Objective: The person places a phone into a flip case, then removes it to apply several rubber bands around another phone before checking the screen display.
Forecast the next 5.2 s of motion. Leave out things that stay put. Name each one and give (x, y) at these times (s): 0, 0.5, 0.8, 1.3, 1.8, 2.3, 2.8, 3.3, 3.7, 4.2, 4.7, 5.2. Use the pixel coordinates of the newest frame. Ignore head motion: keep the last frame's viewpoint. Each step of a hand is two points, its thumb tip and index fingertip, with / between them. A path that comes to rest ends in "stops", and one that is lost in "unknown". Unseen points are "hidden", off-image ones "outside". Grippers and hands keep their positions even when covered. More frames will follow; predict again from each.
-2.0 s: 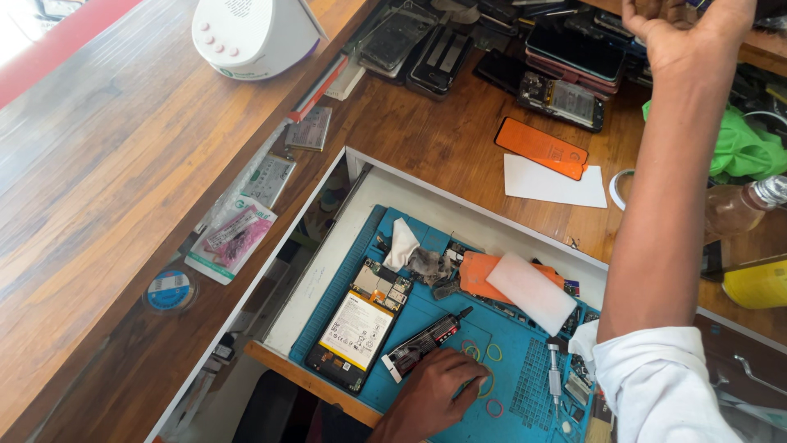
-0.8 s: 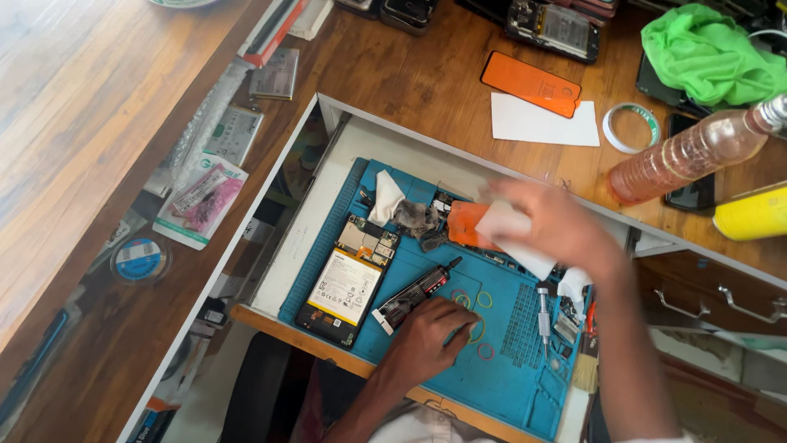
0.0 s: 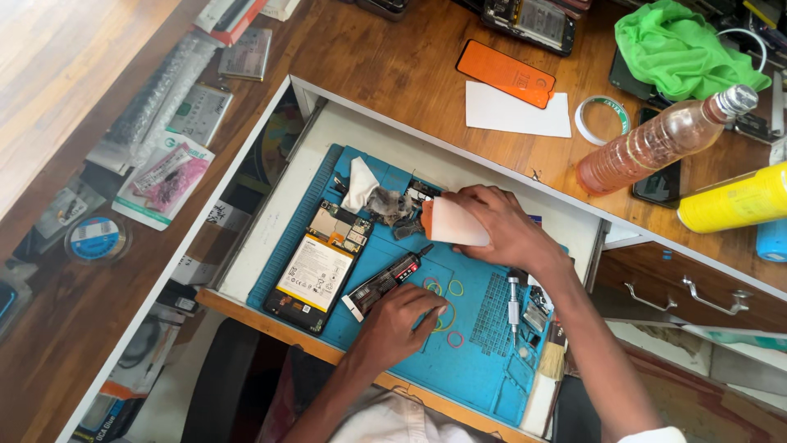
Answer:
white foam sheet with orange card: (455, 223) (463, 212) (511, 217) (503, 114) (609, 317) hidden hidden hidden hidden hidden hidden hidden
orange screen protector backing with white paper: (513, 92) (513, 92) (513, 92) (513, 92) (513, 92) (513, 92) (513, 92) (513, 92) (492, 137) (634, 298) (591, 305) hidden
left hand: (440, 311)/(442, 305) (442, 310)/(443, 303) (440, 309)/(444, 302) (441, 312)/(444, 303) (445, 313)/(446, 307) (439, 316)/(444, 307) (442, 317)/(444, 310) (443, 313)/(446, 307) (442, 312)/(443, 305) (429, 310)/(433, 297) (452, 316)/(494, 297) (433, 265)/(446, 244)
right hand: (460, 250)/(447, 194) (483, 228)/(460, 189) (528, 230)/(520, 200) (511, 137)/(504, 102) (623, 308)/(632, 272) (626, 335)/(620, 325) (577, 315)/(578, 315) (500, 126)/(535, 80) (475, 195)/(509, 126) (619, 309)/(635, 306) (586, 311)/(589, 335) (510, 203)/(569, 96)

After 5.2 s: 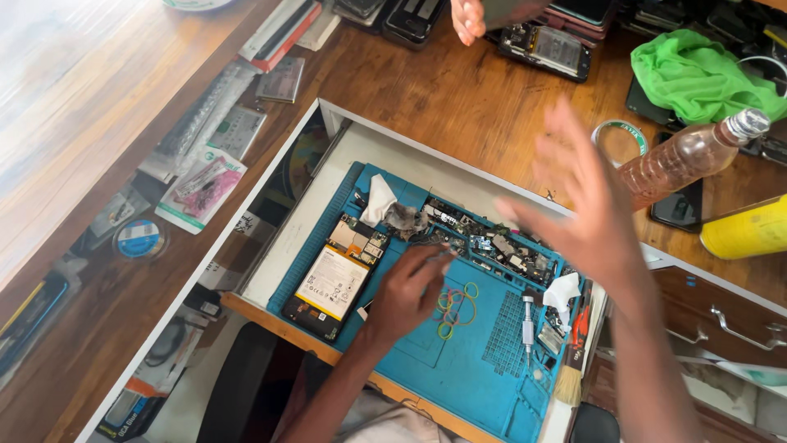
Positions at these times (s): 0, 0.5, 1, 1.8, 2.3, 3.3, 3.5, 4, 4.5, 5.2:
light blue smartphone: (514, 10) (529, 36) (483, 236) (484, 300) (467, 309) (459, 316) stops
left hand: (439, 273)/(452, 253) (433, 262)/(442, 246) (505, 253)/(427, 187) (527, 308)/(458, 263) (500, 310)/(466, 267) (472, 297)/(464, 273) (478, 313)/(459, 265) (474, 319)/(459, 275) (474, 317)/(466, 280) (454, 322)/(464, 294)
right hand: (510, 214)/(568, 117) (530, 65)/(538, 53) (520, 226)/(505, 214) (498, 344)/(491, 309) (501, 333)/(471, 325) (486, 330)/(461, 298) (485, 335)/(457, 310) (485, 338)/(456, 324) (482, 329)/(452, 308) (478, 329)/(449, 299)

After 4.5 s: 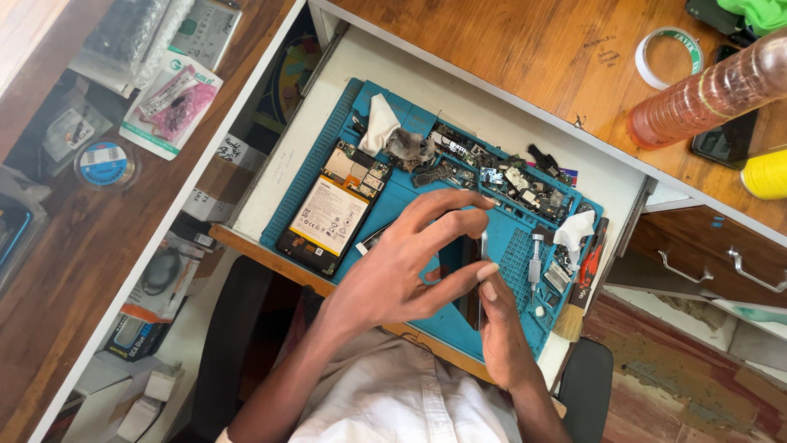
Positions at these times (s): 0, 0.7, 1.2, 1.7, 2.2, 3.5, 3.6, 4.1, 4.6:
light blue smartphone: (467, 271) (462, 268) (473, 267) (469, 265) (461, 262) (457, 256) (456, 258) (450, 254) (448, 251)
left hand: (487, 272)/(480, 230) (462, 275)/(476, 245) (480, 280)/(465, 241) (474, 284)/(480, 262) (477, 279)/(478, 254) (463, 255)/(456, 202) (466, 261)/(455, 195) (460, 251)/(454, 193) (450, 253)/(448, 192)
right hand: (492, 280)/(458, 254) (489, 283)/(456, 247) (494, 301)/(467, 244) (496, 305)/(470, 247) (487, 299)/(460, 257) (480, 284)/(452, 247) (482, 283)/(455, 252) (483, 275)/(450, 253) (468, 275)/(448, 256)

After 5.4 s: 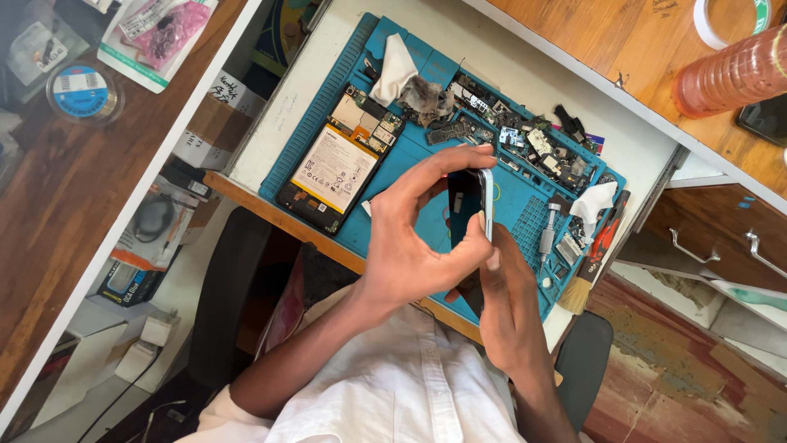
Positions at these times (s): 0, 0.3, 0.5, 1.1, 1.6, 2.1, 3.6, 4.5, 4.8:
light blue smartphone: (471, 221) (468, 224) (465, 229) (481, 252) (495, 277) (504, 300) (498, 278) (498, 286) (498, 294)
left hand: (476, 224)/(482, 165) (470, 228)/(479, 170) (472, 232)/(464, 190) (491, 237)/(478, 157) (499, 276)/(499, 247) (512, 318)/(515, 265) (552, 320)/(495, 283) (533, 299)/(526, 320) (515, 298)/(525, 327)
right hand: (497, 249)/(462, 237) (495, 256)/(460, 237) (480, 261)/(464, 238) (526, 295)/(486, 249) (548, 315)/(497, 293) (543, 315)/(504, 279) (536, 319)/(511, 269) (522, 307)/(494, 266) (524, 302)/(494, 264)

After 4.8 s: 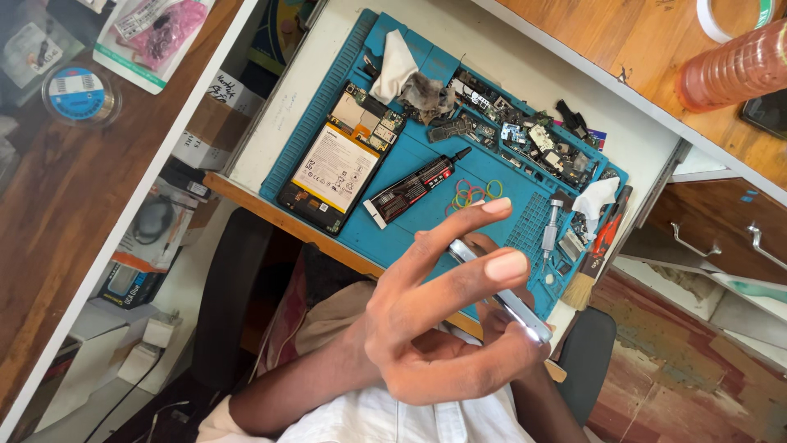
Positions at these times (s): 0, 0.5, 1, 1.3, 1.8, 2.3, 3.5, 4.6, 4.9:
light blue smartphone: (498, 294) (508, 276) (495, 241) (511, 236) (489, 231) (497, 206) (485, 173) (476, 191) (475, 196)
left hand: (517, 304)/(528, 336) (548, 329)/(516, 292) (544, 269)/(509, 206) (555, 279)/(542, 172) (403, 86)/(489, 151) (473, 133)/(502, 68) (426, 97)/(470, 39) (510, 227)/(492, 110) (508, 226)/(499, 112)
right hand: (524, 299)/(494, 260) (526, 290)/(499, 259) (525, 266)/(491, 246) (547, 258)/(517, 245) (541, 229)/(470, 202) (549, 212)/(484, 177) (542, 177)/(461, 151) (510, 221)/(489, 211) (520, 222)/(488, 221)

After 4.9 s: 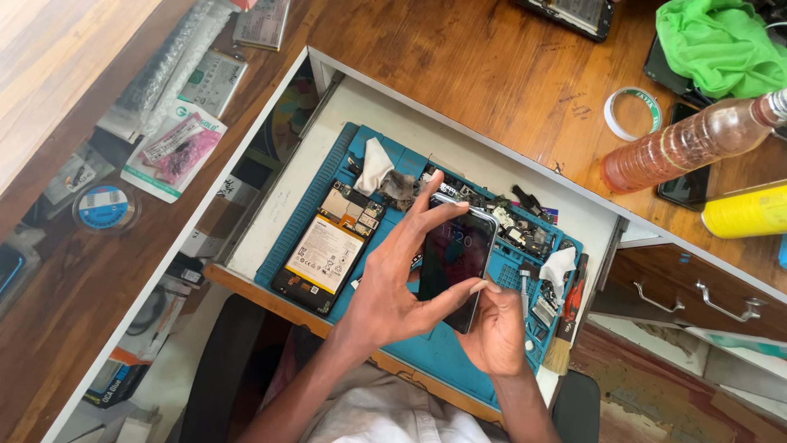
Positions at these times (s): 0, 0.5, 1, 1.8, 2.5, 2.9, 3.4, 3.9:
left hand: (479, 286)/(462, 206) (478, 292)/(461, 231) (477, 301)/(458, 237) (467, 275)/(453, 228) (471, 259)/(460, 190) (468, 242)/(464, 207) (473, 263)/(468, 186) (466, 254)/(465, 210)
right hand: (496, 284)/(470, 286) (488, 295)/(458, 289) (482, 297)/(455, 287) (481, 295)/(453, 259) (485, 292)/(457, 253) (486, 286)/(450, 251) (502, 284)/(470, 254) (493, 289)/(462, 252)

